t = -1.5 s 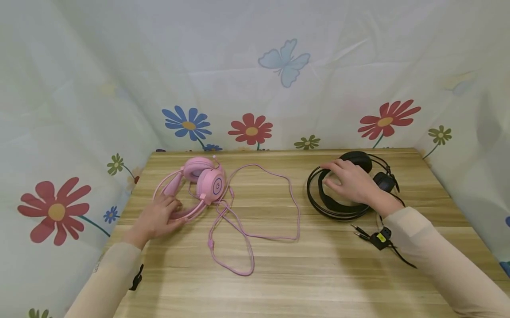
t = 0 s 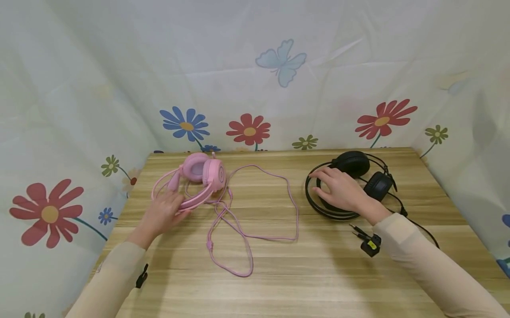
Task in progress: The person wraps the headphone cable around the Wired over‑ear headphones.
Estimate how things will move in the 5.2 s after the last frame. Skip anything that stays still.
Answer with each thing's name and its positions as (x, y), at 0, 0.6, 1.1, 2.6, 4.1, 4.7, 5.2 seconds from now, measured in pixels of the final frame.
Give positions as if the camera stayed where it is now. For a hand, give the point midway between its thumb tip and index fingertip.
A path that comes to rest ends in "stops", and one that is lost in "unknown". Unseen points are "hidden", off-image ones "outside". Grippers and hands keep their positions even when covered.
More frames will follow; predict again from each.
pink wired over-ear headphones: (192, 181) (204, 167) (206, 165) (237, 164) (246, 168) (240, 167) (241, 170)
left hand: (193, 206) (203, 173) (201, 165) (204, 165) (208, 179) (204, 177) (209, 175)
right hand: (314, 182) (314, 182) (313, 183) (299, 178) (319, 174) (331, 174) (309, 187)

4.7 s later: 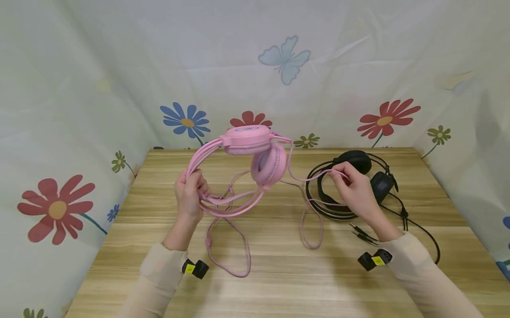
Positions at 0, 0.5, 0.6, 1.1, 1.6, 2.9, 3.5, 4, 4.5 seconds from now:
pink wired over-ear headphones: (241, 166) (242, 169) (244, 171) (254, 183) (263, 192) (277, 218) (283, 212) (284, 178) (270, 156)
left hand: (205, 176) (210, 173) (212, 173) (228, 174) (238, 178) (242, 193) (240, 186) (240, 169) (233, 160)
right hand: (332, 174) (310, 188) (304, 188) (285, 184) (284, 168) (284, 171) (284, 159) unknown

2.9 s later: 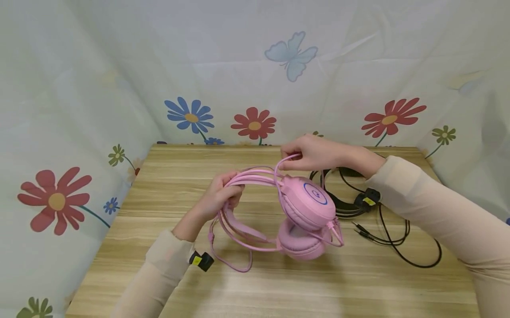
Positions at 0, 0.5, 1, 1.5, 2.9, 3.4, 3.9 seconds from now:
pink wired over-ear headphones: (280, 214) (287, 208) (288, 175) (274, 152) (249, 147) (238, 143) hidden
left hand: (246, 188) (244, 181) (245, 164) (237, 155) (218, 153) (209, 151) unknown
right hand: (289, 167) (288, 155) unknown

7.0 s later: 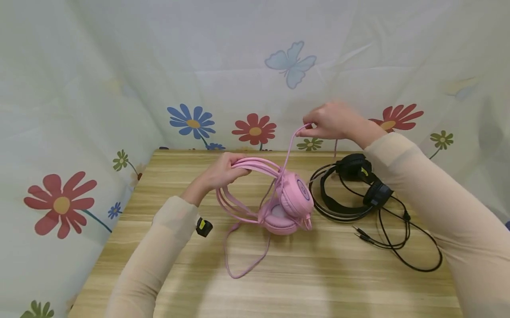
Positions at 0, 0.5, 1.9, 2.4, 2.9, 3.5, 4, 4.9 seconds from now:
pink wired over-ear headphones: (268, 196) (276, 196) (289, 174) (283, 165) (273, 155) (261, 148) (257, 150) (246, 147)
left hand: (254, 170) (250, 170) (245, 161) (243, 158) (236, 157) (229, 156) (227, 156) (220, 154)
right hand: (309, 134) (298, 146) unknown

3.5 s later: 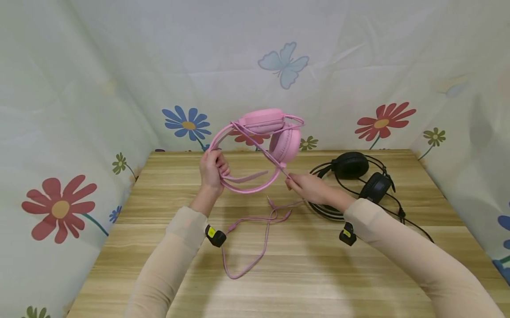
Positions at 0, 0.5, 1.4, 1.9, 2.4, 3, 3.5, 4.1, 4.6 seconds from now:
pink wired over-ear headphones: (257, 148) (253, 150) (241, 148) (240, 149) (249, 159) (258, 167) (261, 171) (265, 180) (266, 188)
left hand: (224, 156) (222, 157) (215, 155) (214, 154) (224, 157) (233, 156) (239, 156) (248, 162) (249, 168)
right hand: (290, 185) (292, 190) (299, 185) (297, 175) (292, 165) (294, 151) stops

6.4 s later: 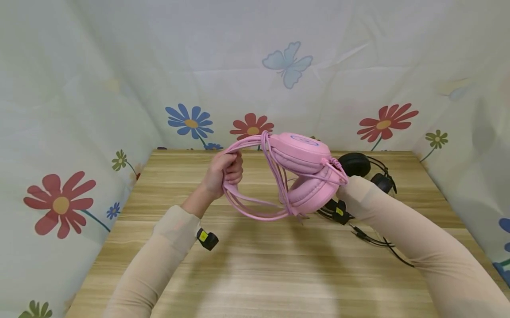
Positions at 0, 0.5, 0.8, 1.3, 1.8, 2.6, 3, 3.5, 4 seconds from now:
pink wired over-ear headphones: (284, 175) (270, 145) (257, 141) (232, 132) (227, 136) (236, 156) (245, 161) (258, 174) (270, 183)
left hand: (241, 160) (227, 150) (219, 148) (202, 146) (195, 146) (207, 152) (218, 152) (235, 158) (249, 164)

